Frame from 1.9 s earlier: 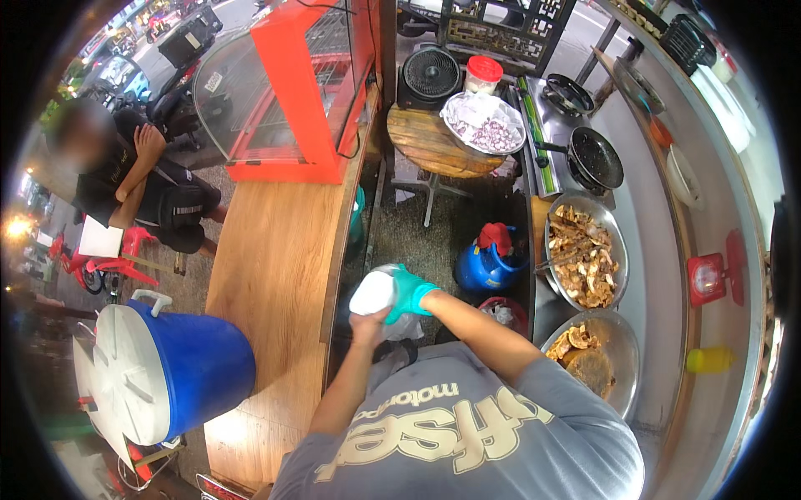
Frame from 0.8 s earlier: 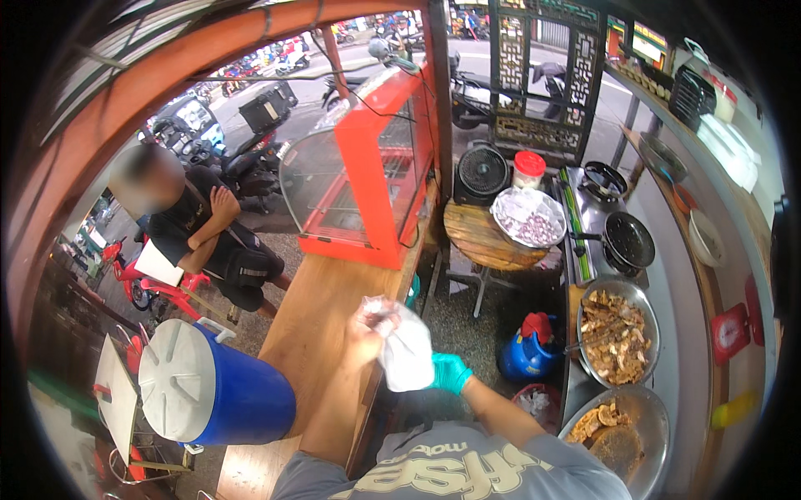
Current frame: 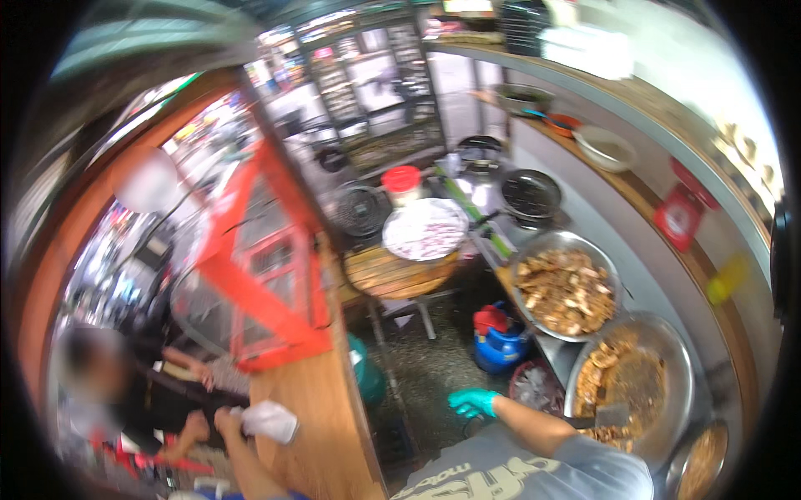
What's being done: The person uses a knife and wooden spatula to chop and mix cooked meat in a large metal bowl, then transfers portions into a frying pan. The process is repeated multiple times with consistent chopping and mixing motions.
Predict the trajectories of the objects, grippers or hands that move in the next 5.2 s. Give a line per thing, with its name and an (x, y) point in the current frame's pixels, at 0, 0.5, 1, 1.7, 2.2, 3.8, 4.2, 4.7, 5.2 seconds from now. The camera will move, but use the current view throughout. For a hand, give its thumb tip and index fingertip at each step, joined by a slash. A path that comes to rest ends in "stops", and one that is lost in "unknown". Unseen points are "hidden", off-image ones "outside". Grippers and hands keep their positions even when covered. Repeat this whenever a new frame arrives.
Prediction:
white takeout box in plastic bag: (269, 421) (281, 402) hidden hidden hidden hidden hidden hidden hidden
black pan of oil: (479, 151) (479, 151) (479, 151) (478, 151) (483, 154) (536, 204) stops
speckled frying pan: (531, 195) (531, 195) (531, 195) (537, 189) (554, 187) (491, 154) (481, 154) stops
left hand: (236, 409)/(232, 410) (305, 379)/(298, 378) (432, 212)/(428, 211) (469, 180)/(464, 185) (463, 185)/(457, 187) (461, 250)/(456, 255) (438, 254)/(436, 256) (484, 246)/(479, 248) (478, 236)/(480, 248)
right hand: (451, 401)/(449, 402) (440, 344)/(431, 334) (480, 234)/(475, 241) (505, 226)/(503, 234) (528, 230)/(526, 237) (483, 190)/(483, 196) (452, 180)/(456, 192) (485, 204)/(492, 199) (553, 348)/(564, 345)

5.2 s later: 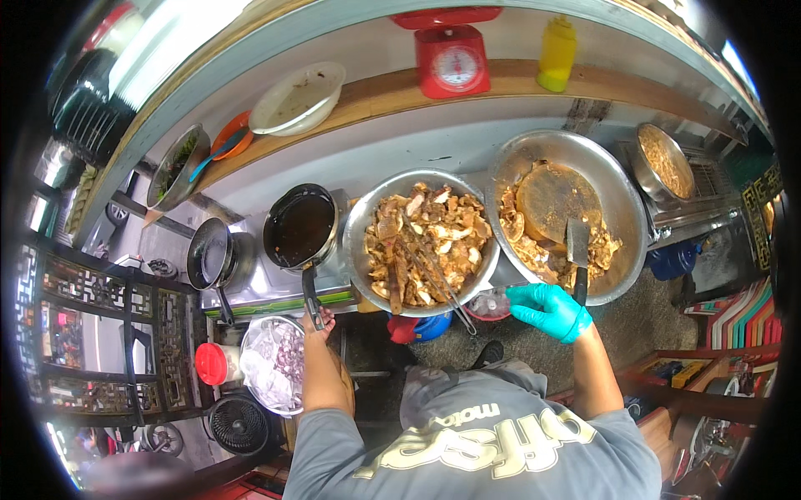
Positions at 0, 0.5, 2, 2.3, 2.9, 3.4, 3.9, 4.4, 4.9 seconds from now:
metal tongs: (443, 290) (443, 290) (435, 277) (401, 270) (420, 267) (437, 264) stops
black-handled cleaver: (578, 245) (578, 245) (578, 245) (578, 245) (578, 245) (578, 245) (553, 262) (569, 264) (568, 184)
wooden spatula: hidden hidden hidden hidden hidden (632, 232) (615, 234) (622, 236) (592, 239)
portion of chopped meat: hidden hidden hidden hidden hidden hidden hidden (613, 243) (595, 192)
left hand: (303, 304)/(318, 308) (308, 297)/(317, 302) (322, 301)/(323, 304) (320, 302)/(322, 304) (380, 371)/(372, 363) (572, 300)/(554, 283) (507, 285)/(503, 280) (538, 292)/(533, 280) (550, 248)/(536, 249)
right hand: (515, 315)/(510, 294) (523, 348)/(529, 330) (443, 305)/(453, 295) (396, 296)/(410, 288) (481, 275)/(483, 262) (658, 243)/(656, 246) (629, 228)/(626, 227) (646, 243)/(643, 241) (627, 272)/(622, 251)

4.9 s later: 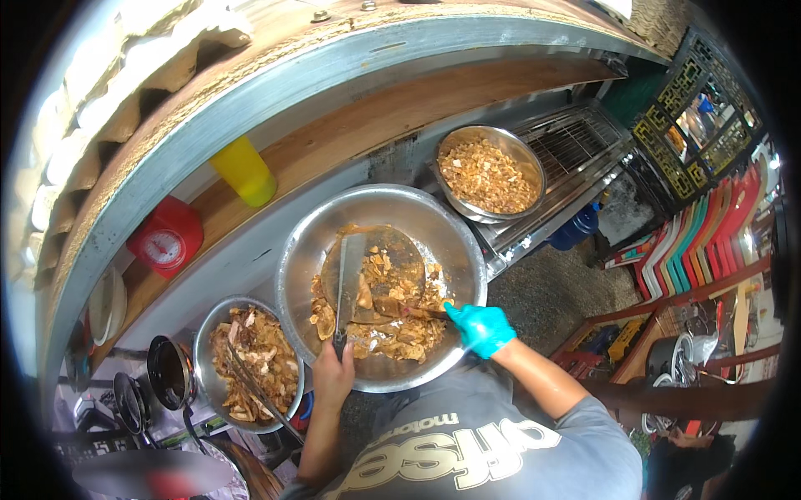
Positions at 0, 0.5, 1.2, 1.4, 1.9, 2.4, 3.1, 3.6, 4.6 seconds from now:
black-handled cleaver: (350, 269) (335, 297) (359, 286) (347, 275) (363, 282) (372, 284) (367, 271) (384, 282) (330, 281)
wooden spatula: (407, 309) (413, 301) (410, 279) (416, 274) (425, 266) (417, 280) (431, 295) (434, 293) (441, 296)
left hand: (348, 347)/(340, 348) (373, 334)/(366, 345) (379, 328)/(368, 337) (371, 327)/(363, 336) (379, 323)/(369, 329) (385, 323)/(375, 332) (381, 327)/(372, 334) (387, 329)/(373, 334) (352, 329)/(343, 335)
right hand: (465, 326)/(451, 306) (453, 306)/(437, 291) (450, 300)/(446, 282) (457, 301)/(454, 282) (451, 290)/(450, 286) (446, 297)/(447, 291) (464, 319)/(464, 301) (472, 314)/(470, 299) (480, 321)/(477, 303)

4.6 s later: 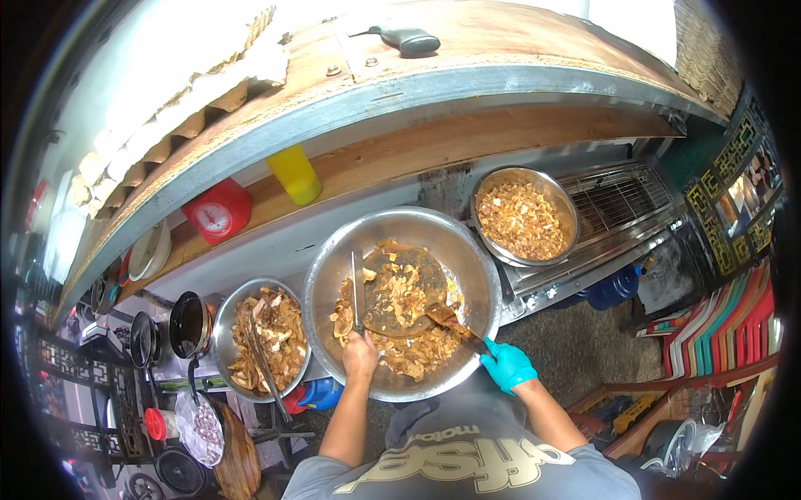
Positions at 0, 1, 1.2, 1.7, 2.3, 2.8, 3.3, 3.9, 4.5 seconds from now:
black-handled cleaver: (357, 286) (360, 300) (365, 292) (374, 279) (373, 274) (374, 309) (380, 289) (377, 301) (386, 289)
wooden spatula: (454, 325) (454, 320) (449, 320) (453, 324) (453, 313) (431, 308) (430, 283) (432, 300) (448, 303)
left hand: (366, 334)/(357, 338) (372, 339)/(364, 346) (376, 337)/(365, 341) (378, 330)/(368, 334) (381, 326)/(373, 331) (382, 338)/(381, 344) (387, 338)/(379, 342) (387, 340)/(380, 344) (390, 339)/(386, 344)
right hand: (483, 358)/(488, 340) (490, 348)/(490, 330) (484, 352)/(486, 334) (482, 360)/(488, 340) (492, 347)/(492, 333) (455, 323)/(456, 318) (455, 310)/(461, 307) (456, 317)/(460, 312) (475, 325)/(479, 311)

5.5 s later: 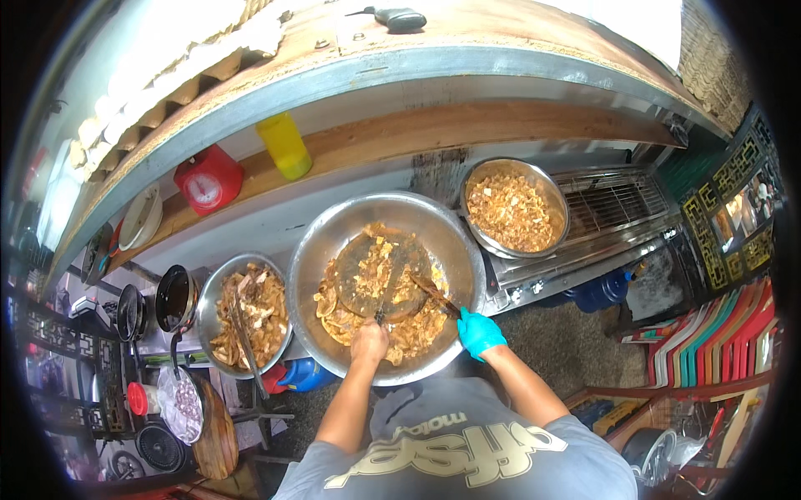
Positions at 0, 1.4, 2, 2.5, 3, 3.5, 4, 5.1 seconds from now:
black-handled cleaver: (389, 286) (354, 276) (365, 283) (368, 272) (369, 264) (381, 280) (378, 268) (403, 288)
wooden spatula: (433, 292) (415, 260) (407, 277) (421, 286) (423, 290) (425, 289) (428, 289) (439, 311)
left hand: (384, 326)/(371, 327) (355, 318)/(342, 319) (367, 321)/(357, 325) (369, 323)/(361, 325) (370, 321)/(362, 326) (379, 320)/(367, 322) (379, 326)/(369, 331) (389, 334)/(375, 336)
right hand: (461, 321)/(466, 310) (430, 273)/(432, 269) (435, 293)/(435, 286) (450, 311)/(451, 294) (449, 316)/(453, 301) (450, 312)/(452, 297) (453, 317)/(456, 300) (472, 336)/(474, 329)

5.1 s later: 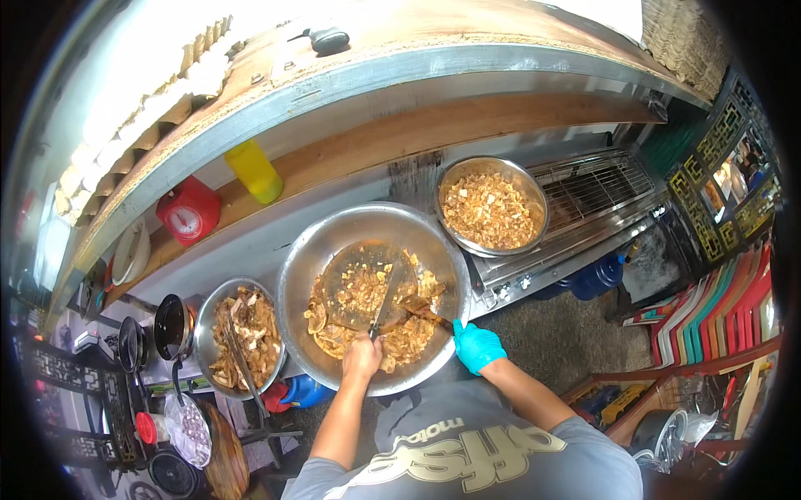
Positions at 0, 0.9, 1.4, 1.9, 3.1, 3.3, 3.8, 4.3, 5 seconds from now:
black-handled cleaver: (389, 294) (331, 285) (366, 295) (371, 293) (357, 274) (399, 228) (397, 202) (301, 360) (297, 291)
wooden spatula: (427, 312) (401, 267) (399, 279) (418, 269) (458, 239) (509, 240) (521, 263) (340, 250) (441, 285)
portion of chopped meat: (365, 286) (366, 287) (384, 289) (366, 288) (359, 264) (414, 217) hidden hidden hidden
left hand: (379, 340)/(366, 344) (339, 323)/(336, 331) (378, 334)/(372, 342) (377, 343)/(375, 345) (361, 336)/(357, 332) (391, 303)/(385, 303) (395, 276)/(384, 269) (326, 415)/(314, 412) (290, 346)/(282, 342)
right hand: (462, 334)/(464, 327) (423, 302)/(425, 298) (415, 318)/(418, 314) (422, 319)/(425, 315) (487, 301)/(487, 281) (514, 311)/(517, 292) (532, 331)/(535, 313) (374, 242)/(365, 236) (455, 311)/(455, 297)

